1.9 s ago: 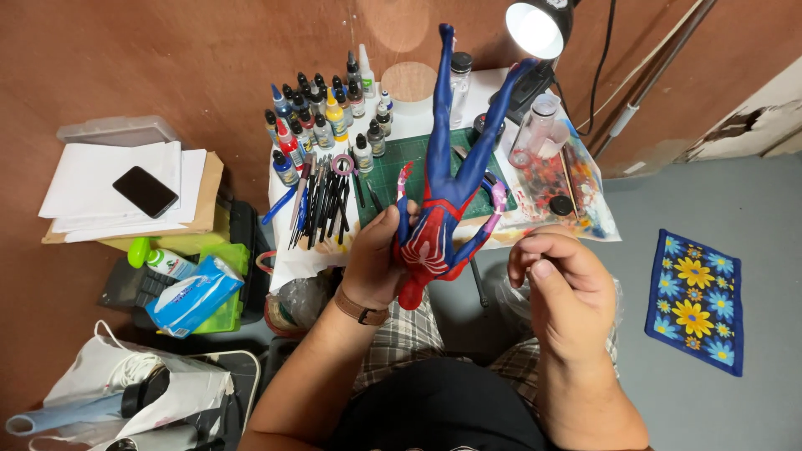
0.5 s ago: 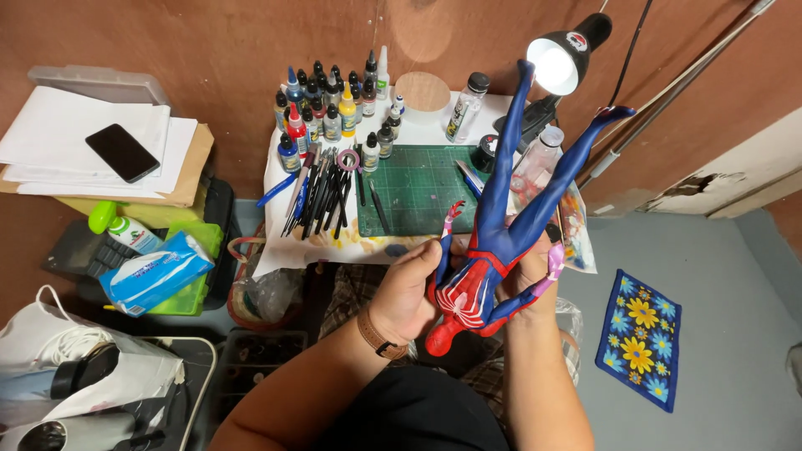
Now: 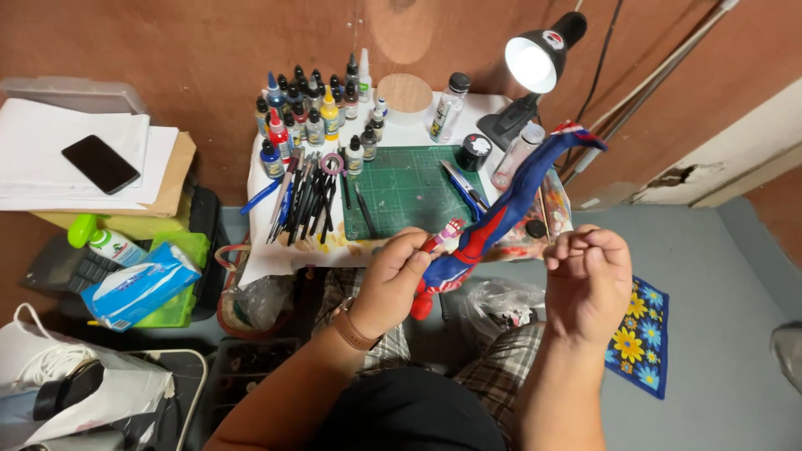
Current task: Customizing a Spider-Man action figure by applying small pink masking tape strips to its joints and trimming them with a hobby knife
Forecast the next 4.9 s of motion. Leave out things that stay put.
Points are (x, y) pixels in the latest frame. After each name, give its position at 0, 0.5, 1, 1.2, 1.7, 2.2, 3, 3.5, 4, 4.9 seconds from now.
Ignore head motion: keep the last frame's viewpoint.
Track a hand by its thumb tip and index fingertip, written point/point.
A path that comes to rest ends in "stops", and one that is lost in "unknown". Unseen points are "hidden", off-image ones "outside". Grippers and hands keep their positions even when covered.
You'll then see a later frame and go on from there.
Spider-Man action figure: (476, 236) (469, 232) (449, 228) (448, 228) (437, 223) stops
left hand: (424, 248)/(436, 246) (440, 265)/(443, 254) (444, 271)/(443, 257) (447, 272)/(442, 257) (452, 269)/(447, 256) (453, 270)/(450, 257) (453, 270)/(451, 256) (455, 269)/(453, 255) (450, 269)/(449, 257) (449, 268)/(444, 260)
right hand: (594, 249)/(593, 238) (493, 263)/(493, 259) (495, 256)/(494, 257) (496, 256)/(494, 258) (488, 255)/(487, 258) (488, 253)/(489, 254) (487, 253)/(489, 254) (486, 251)/(488, 251) (496, 257)/(487, 251) (486, 252)/(484, 251)

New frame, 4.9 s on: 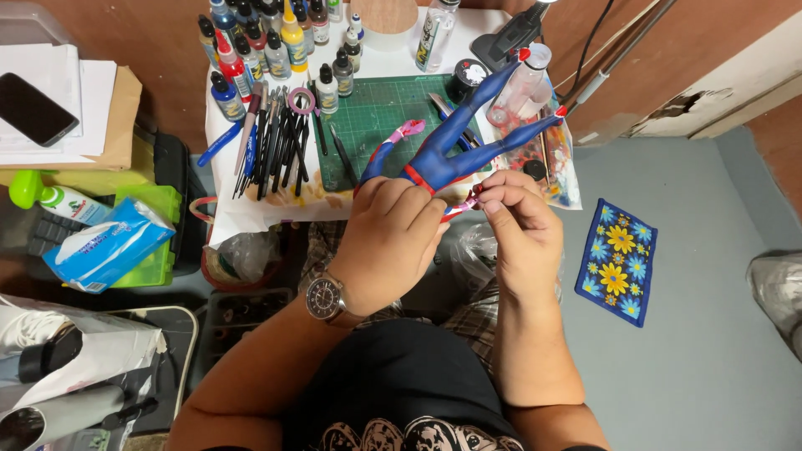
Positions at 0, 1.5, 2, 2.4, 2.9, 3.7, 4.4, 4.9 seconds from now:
Spider-Man action figure: (429, 172) (429, 174) (430, 175) (433, 177) (452, 184) (417, 162) (321, 180) (373, 195)
left hand: (443, 219)/(438, 210) (442, 224)/(440, 210) (443, 225)/(439, 213) (444, 225)/(439, 214) (448, 231)/(441, 218) (389, 208)/(395, 196) (257, 192)/(277, 193) (323, 192)/(336, 193)
right hand: (485, 198)/(483, 197) (484, 205)/(480, 198) (487, 205)/(483, 198) (505, 201)/(502, 191) (498, 198)/(491, 192) (539, 211)/(539, 198) (465, 191)/(466, 184) (409, 183)/(395, 165)

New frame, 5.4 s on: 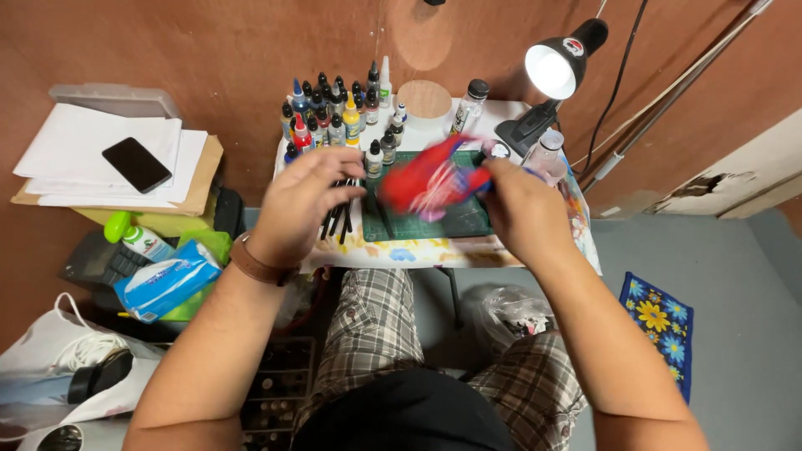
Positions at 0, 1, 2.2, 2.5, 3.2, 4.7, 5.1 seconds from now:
Spider-Man action figure: (441, 179) (448, 101) (441, 106) stops
pink masking tape roll: (353, 169) (353, 169) (353, 169) (355, 169) (362, 168) (395, 221) (412, 255)
left hand: (335, 161)/(356, 154) (388, 324)/(379, 332) (312, 233)/(317, 231) (351, 164)/(351, 162) (368, 175)/(357, 174) (393, 228)/(392, 225) (421, 258)/(413, 247)
right hand: (484, 190)/(483, 164) (443, 132)/(445, 123) (453, 194)/(453, 187) (425, 273)/(423, 264) (463, 283)/(460, 275) (402, 225)/(398, 219) (430, 255)/(428, 253)

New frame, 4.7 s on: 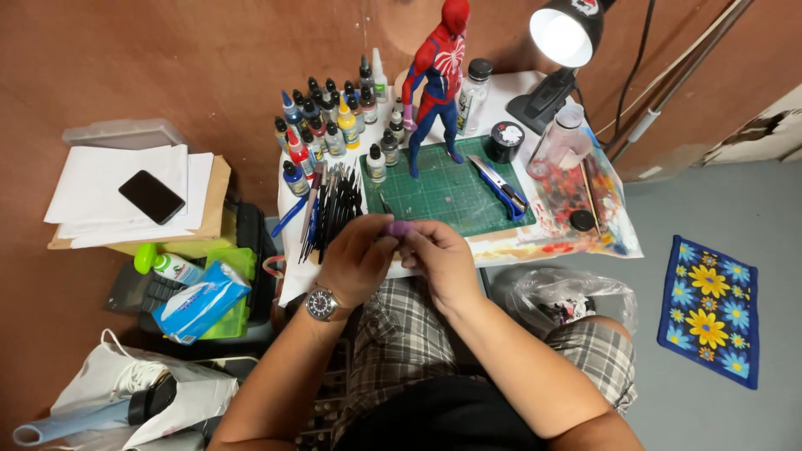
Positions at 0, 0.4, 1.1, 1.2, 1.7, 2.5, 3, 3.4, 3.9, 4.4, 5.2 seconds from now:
pink masking tape roll: (399, 229) (421, 263) (420, 268) (420, 263) (411, 189) hidden hidden hidden (414, 193) (407, 190) (408, 189)
blue and silver utility knife: (499, 187) (499, 187) (499, 187) (499, 187) (499, 187) (499, 187) (499, 187) (499, 187) (499, 187) (499, 187) (484, 178)
pink masking tape strip: hidden hidden (452, 264) (453, 260) (438, 185) (437, 189) (443, 186) (433, 189) (452, 185) (441, 190) (441, 190)
left hand: (395, 239)/(393, 236) (427, 270)/(417, 259) (433, 263)/(430, 267) (436, 259)/(432, 263) (421, 188)/(408, 185) (414, 190)/(405, 182) (418, 187)/(407, 180) (419, 188)/(407, 177) (418, 195)/(406, 187) stops
right hand: (406, 233)/(401, 227) (441, 260)/(438, 258) (473, 260)/(471, 269) (475, 258)/(472, 266) (459, 179)/(465, 181) (461, 183)/(468, 183) (472, 184)/(481, 177) (442, 216)/(442, 182) (431, 224)/(427, 190) (469, 193)/(470, 180) (496, 196)/(510, 191)

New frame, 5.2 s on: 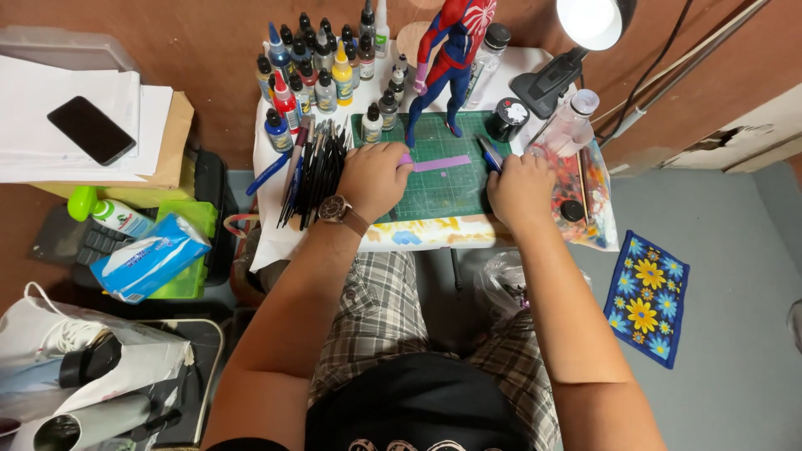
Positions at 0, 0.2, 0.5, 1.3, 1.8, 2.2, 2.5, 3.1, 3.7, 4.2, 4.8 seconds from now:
pink masking tape roll: (405, 159) (406, 160) (405, 162) (406, 160) (361, 156) (356, 158) stops
blue and silver utility knife: (494, 158) (496, 168) (447, 182) (431, 186) (483, 191) (509, 184) (484, 178) (468, 174) (459, 178) (511, 179) (510, 178)
left hand: (411, 166)/(406, 154) (409, 164)/(405, 157) (411, 163)/(405, 159) (412, 162)/(401, 162) (366, 158)/(368, 146) (375, 168)/(367, 157) (451, 191)/(431, 180) (440, 203)/(433, 188) (433, 201)/(432, 187) (438, 193)/(436, 191) (472, 160)/(456, 173)
right hand: (494, 177)/(509, 174) (497, 189)/(508, 167) (453, 211)/(457, 172) (444, 223)/(441, 191) (482, 210)/(494, 185) (516, 205)/(523, 182) (487, 199)/(491, 176) (473, 198)/(475, 176) (465, 201)/(469, 179) (509, 194)/(511, 178) (519, 190)/(516, 180)

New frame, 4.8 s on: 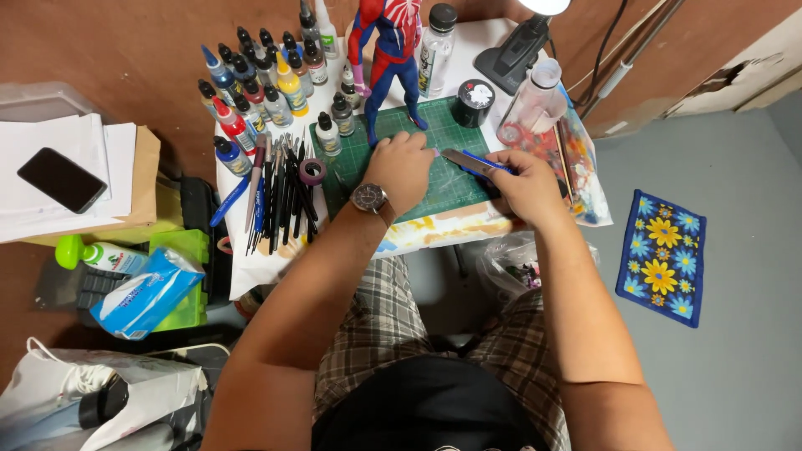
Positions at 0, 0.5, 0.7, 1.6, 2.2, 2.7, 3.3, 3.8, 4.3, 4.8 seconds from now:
blue and silver utility knife: (476, 164) (472, 161) (474, 158) (473, 160) (467, 160) (463, 161) (466, 161) (478, 158) (467, 156) (495, 161)
pink masking tape strip: (435, 152) (435, 152) (435, 152) (426, 153) (420, 155) (415, 155) (410, 148) (406, 143) (420, 168) (424, 175)
left hand: (435, 150)/(422, 166) (433, 154)/(427, 163) (421, 155)/(422, 151) (423, 156)/(432, 159) (415, 155)/(430, 149) (411, 161)/(428, 145) (408, 141)/(416, 134) (398, 146)/(401, 154) (412, 176)/(415, 171) (417, 181)/(422, 177)
right hand: (488, 174)/(485, 164) (487, 165)/(484, 160) (491, 164)/(487, 156) (488, 166)/(485, 155) (484, 167)/(480, 155) (482, 169)/(479, 155) (486, 176)/(482, 157) (496, 169)/(494, 151) (441, 174)/(445, 163) (436, 177)/(440, 183)

